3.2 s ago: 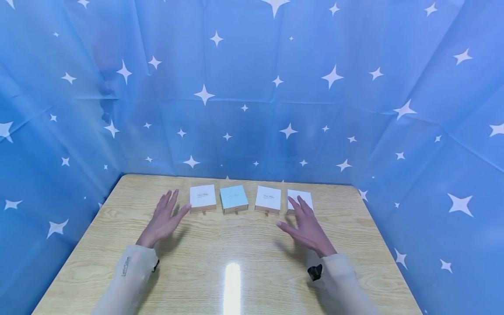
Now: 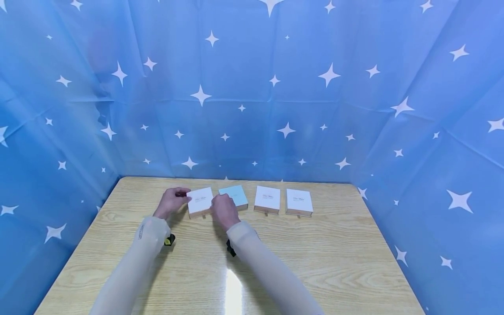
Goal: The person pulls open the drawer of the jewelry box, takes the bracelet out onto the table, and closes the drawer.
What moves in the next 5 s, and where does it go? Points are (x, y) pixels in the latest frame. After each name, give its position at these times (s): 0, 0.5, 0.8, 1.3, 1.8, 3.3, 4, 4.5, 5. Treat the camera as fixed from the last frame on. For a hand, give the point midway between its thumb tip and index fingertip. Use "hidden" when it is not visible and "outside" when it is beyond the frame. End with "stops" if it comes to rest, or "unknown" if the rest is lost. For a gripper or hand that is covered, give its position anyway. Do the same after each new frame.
white jewelry box with drawer: (200, 201) (199, 207) (198, 213) (199, 223) (200, 227) (205, 228) stops
left hand: (196, 195) (193, 205) (193, 210) (194, 224) (196, 230) (212, 226) stops
right hand: (218, 210) (223, 210) (223, 212) (219, 213) (219, 215) (224, 229) (221, 230) (222, 231) (225, 232)

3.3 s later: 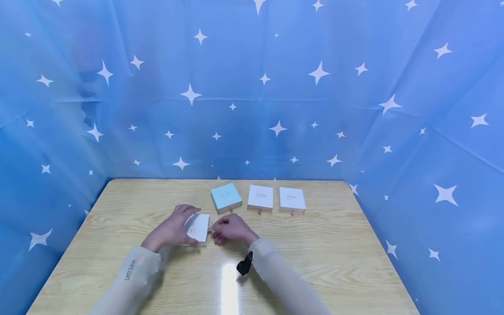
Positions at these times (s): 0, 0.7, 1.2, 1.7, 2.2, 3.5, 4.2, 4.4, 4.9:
right hand: (217, 229) (214, 230) (215, 232) (218, 232) (220, 232) (224, 232) (225, 232) stops

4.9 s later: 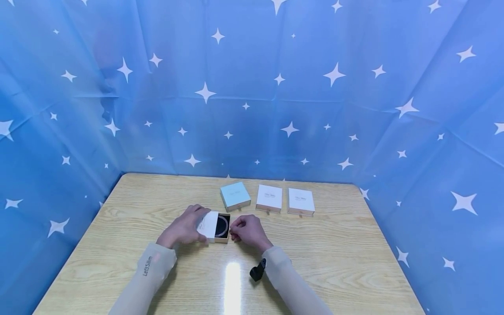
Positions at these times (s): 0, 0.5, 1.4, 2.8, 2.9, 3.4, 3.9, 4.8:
right hand: (237, 230) (240, 230) (244, 231) (246, 230) (247, 230) (248, 226) (238, 223) (224, 226)

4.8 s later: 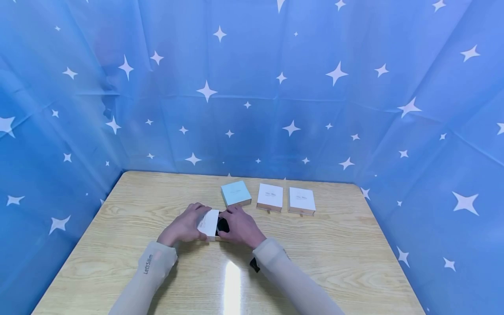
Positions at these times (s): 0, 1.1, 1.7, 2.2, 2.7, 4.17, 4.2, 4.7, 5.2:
bangle bracelet: (224, 225) (222, 224) (222, 224) (226, 223) (233, 221) (241, 276) stops
right hand: (225, 225) (223, 229) (224, 228) (227, 225) (233, 224) (241, 279) (241, 281) (242, 285) (238, 280)

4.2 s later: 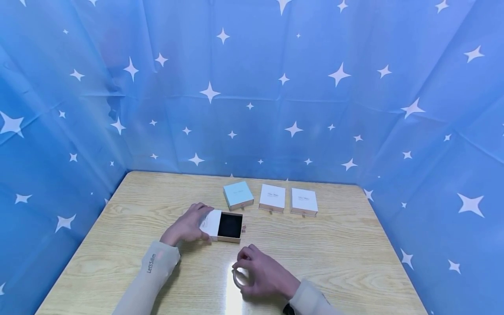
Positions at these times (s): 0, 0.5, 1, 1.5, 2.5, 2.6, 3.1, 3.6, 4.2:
right hand: (244, 280) (244, 284) (241, 280) (245, 245) (252, 225) (251, 226) (249, 228) (247, 227) (243, 227)

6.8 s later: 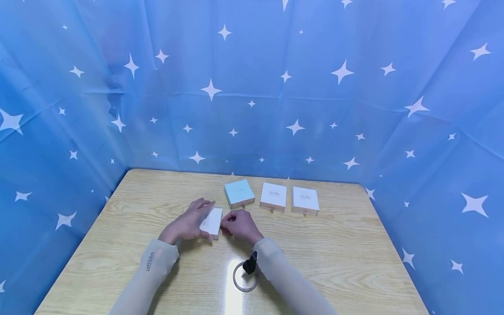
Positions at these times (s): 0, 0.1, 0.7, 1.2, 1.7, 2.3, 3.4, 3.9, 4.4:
white jewelry box with drawer: (211, 222) (210, 222) (206, 222) (205, 222) (206, 222) (205, 224) (199, 224) (191, 224) (188, 225)
left hand: (219, 221) (219, 220) (206, 213) (202, 225) (202, 226) (201, 227) (191, 219) (190, 213) (188, 213)
right hand: (228, 224) (228, 223) (224, 217) (220, 216) (220, 218) (220, 220) (215, 225) (208, 230) (202, 235)

